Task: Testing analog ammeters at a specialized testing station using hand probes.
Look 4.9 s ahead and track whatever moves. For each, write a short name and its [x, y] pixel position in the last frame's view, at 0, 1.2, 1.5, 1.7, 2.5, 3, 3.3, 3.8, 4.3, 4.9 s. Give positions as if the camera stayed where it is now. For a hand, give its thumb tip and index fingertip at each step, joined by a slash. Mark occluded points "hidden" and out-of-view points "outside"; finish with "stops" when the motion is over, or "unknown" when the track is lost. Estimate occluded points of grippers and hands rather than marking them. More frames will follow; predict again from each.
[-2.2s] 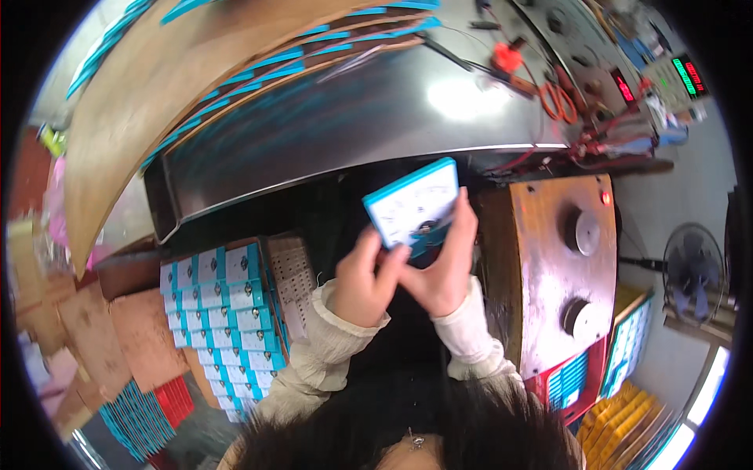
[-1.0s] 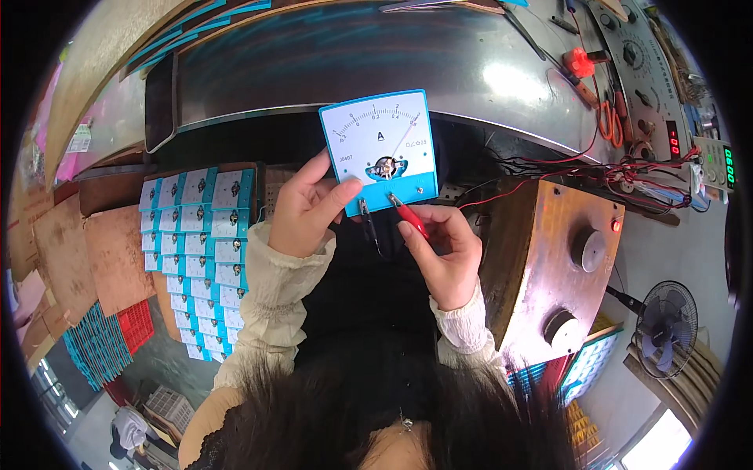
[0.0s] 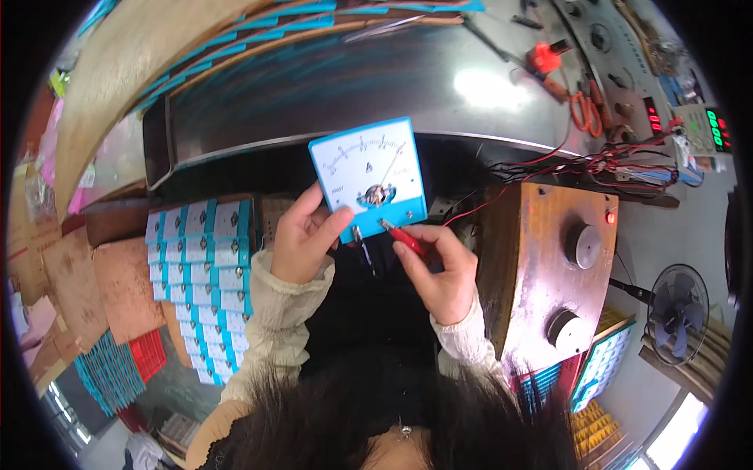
blue and white analog ammeter: [369, 179] [170, 320] [169, 302] hidden hidden hidden hidden hidden hidden hidden
blue and white analog ammeter: hidden outside outside outside outside [335, 132] [344, 152] [341, 154] [357, 154] [501, 208]
red alligator clip lead: [404, 237] [436, 205] [427, 208] [421, 210] [445, 243] [430, 235] [390, 235] [405, 224] [400, 216] hidden
black alligator clip lead: [364, 249] hidden hidden hidden [433, 233] [411, 214] [366, 217] [355, 219] [368, 222] hidden
left hand: [348, 213]/[337, 171] [175, 323]/[175, 323] [184, 311]/[186, 311] [163, 320]/[148, 326] outside [325, 165]/[320, 136] [336, 185]/[322, 151] [331, 184]/[325, 153] [340, 184]/[335, 154] [429, 247]/[437, 206]
right hand: [400, 247]/[410, 229] [423, 205]/[430, 194] [447, 201]/[453, 193] [414, 212]/[419, 199] [436, 242]/[448, 240] [409, 230]/[420, 220] [368, 238]/[380, 221] [397, 228]/[412, 224] [394, 227]/[414, 214] [452, 241]/[531, 218]

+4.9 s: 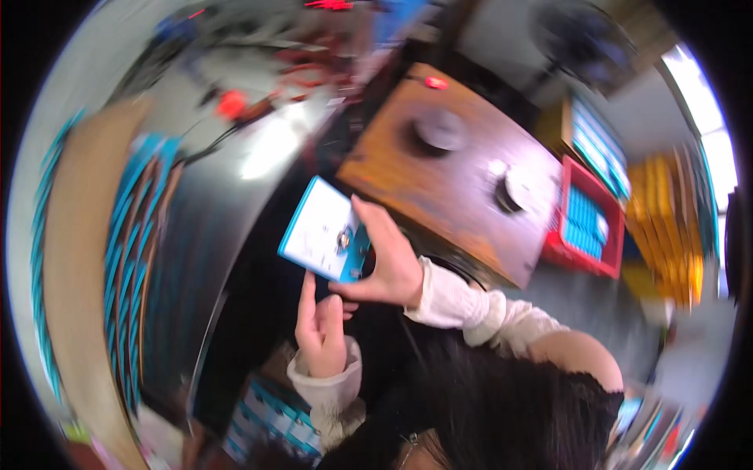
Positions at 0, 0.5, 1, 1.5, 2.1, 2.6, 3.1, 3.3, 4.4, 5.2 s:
blue and white analog ammeter: [326, 233] [539, 185] [538, 185] [539, 186] [536, 177] [259, 295] [250, 324] [257, 316] [208, 362] outside
red alligator clip lead: hidden hidden hidden hidden hidden [311, 303] [314, 316] [322, 312] [322, 265] [315, 267]
black alligator clip lead: hidden hidden hidden hidden hidden hidden [299, 345] [305, 342] [267, 348] [298, 310]
small black adjusting tool: hidden [335, 284] [349, 291] [349, 295] [335, 301] hidden hidden hidden hidden hidden
left hand: [331, 304]/[308, 274] [325, 289]/[311, 258] [343, 295]/[330, 266] [345, 300]/[331, 270] [329, 305]/[319, 279] [296, 318]/[272, 308] [269, 346]/[258, 326] [274, 340]/[261, 318] [246, 358]/[229, 348] outside
right hand: [341, 280]/[366, 196] [510, 193]/[556, 194] [510, 192]/[555, 193] [510, 194]/[555, 194] [506, 188]/[551, 185] [298, 327]/[280, 247] [315, 325]/[312, 314] [324, 321]/[319, 307] [319, 282]/[311, 268] [315, 284]/[312, 274]

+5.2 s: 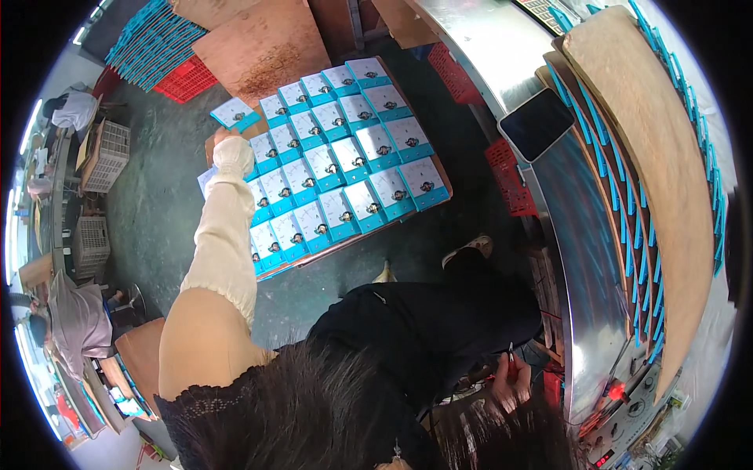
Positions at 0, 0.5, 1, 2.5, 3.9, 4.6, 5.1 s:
blue and white analog ammeter: hidden hidden [648, 34] [648, 39] [675, 125] [538, 227] [561, 332]
red alligator clip lead: [513, 369] [498, 362] hidden hidden [492, 377] [511, 372] [505, 375]
black alligator clip lead: [507, 353] [496, 351] [495, 354] [487, 384] [498, 367] [516, 358] [512, 355]
left hand: [242, 134]/[235, 129] [244, 140]/[239, 145] [270, 81]/[268, 73] [625, 11]/[663, 55] unknown
right hand: [502, 358]/[508, 357] [494, 355]/[501, 354] [492, 355]/[499, 359] [482, 381]/[487, 387] [492, 369]/[497, 374] [508, 369]/[518, 373] [498, 361]/[514, 364]

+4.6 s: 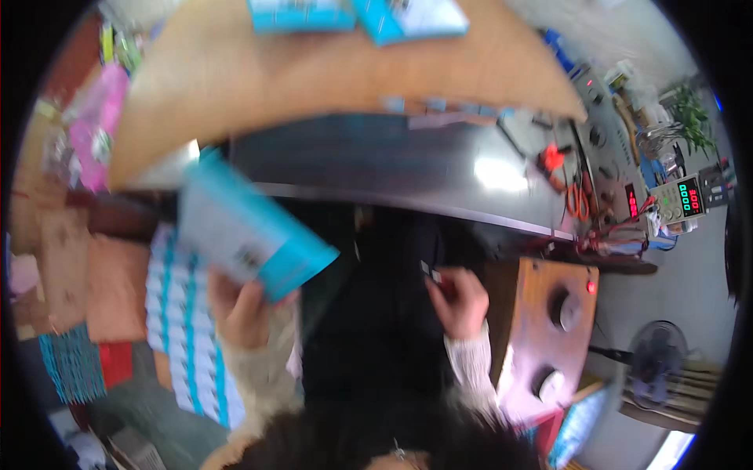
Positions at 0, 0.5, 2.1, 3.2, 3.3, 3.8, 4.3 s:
blue and white analog ammeter: [249, 229] [396, 228] [555, 340] [554, 385] [555, 385] [563, 381] [588, 318]
red alligator clip lead: [440, 282] [414, 302] hidden hidden hidden hidden hidden
black alligator clip lead: [428, 270] [397, 285] hidden hidden hidden hidden hidden
small black adjusting tool: hidden hidden [440, 302] [397, 295] [394, 288] [377, 245] hidden
left hand: [250, 273]/[232, 234] [383, 253]/[367, 213] [434, 299]/[448, 273] [413, 284]/[419, 268] [424, 270]/[425, 262] [386, 204]/[397, 204] [372, 255]/[371, 234]
right hand: [436, 283]/[445, 276] [397, 301]/[405, 289] [526, 342]/[555, 352] [540, 372]/[553, 403] [541, 372]/[555, 403] [549, 369]/[563, 397] [569, 311]/[590, 324]

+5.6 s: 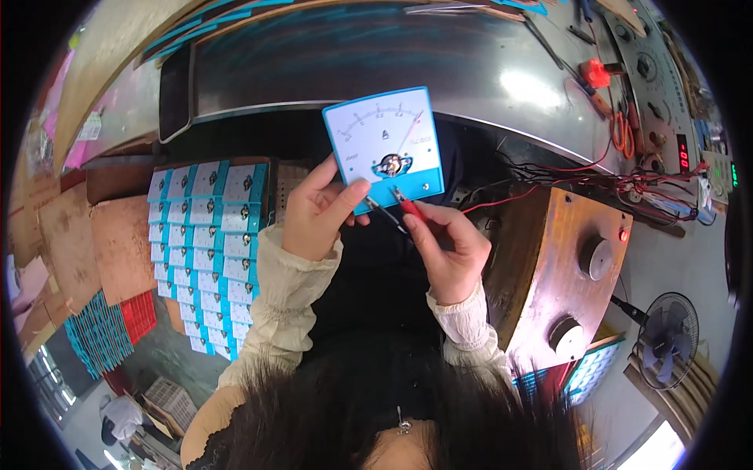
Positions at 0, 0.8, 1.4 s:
blue and white analog ammeter: [385, 148] [384, 150] [582, 280]
left hand: [365, 186]/[356, 148] [365, 192]/[354, 155] [454, 258]/[473, 203]
right hand: [410, 222]/[419, 207] [418, 223]/[427, 210] [552, 279]/[596, 299]

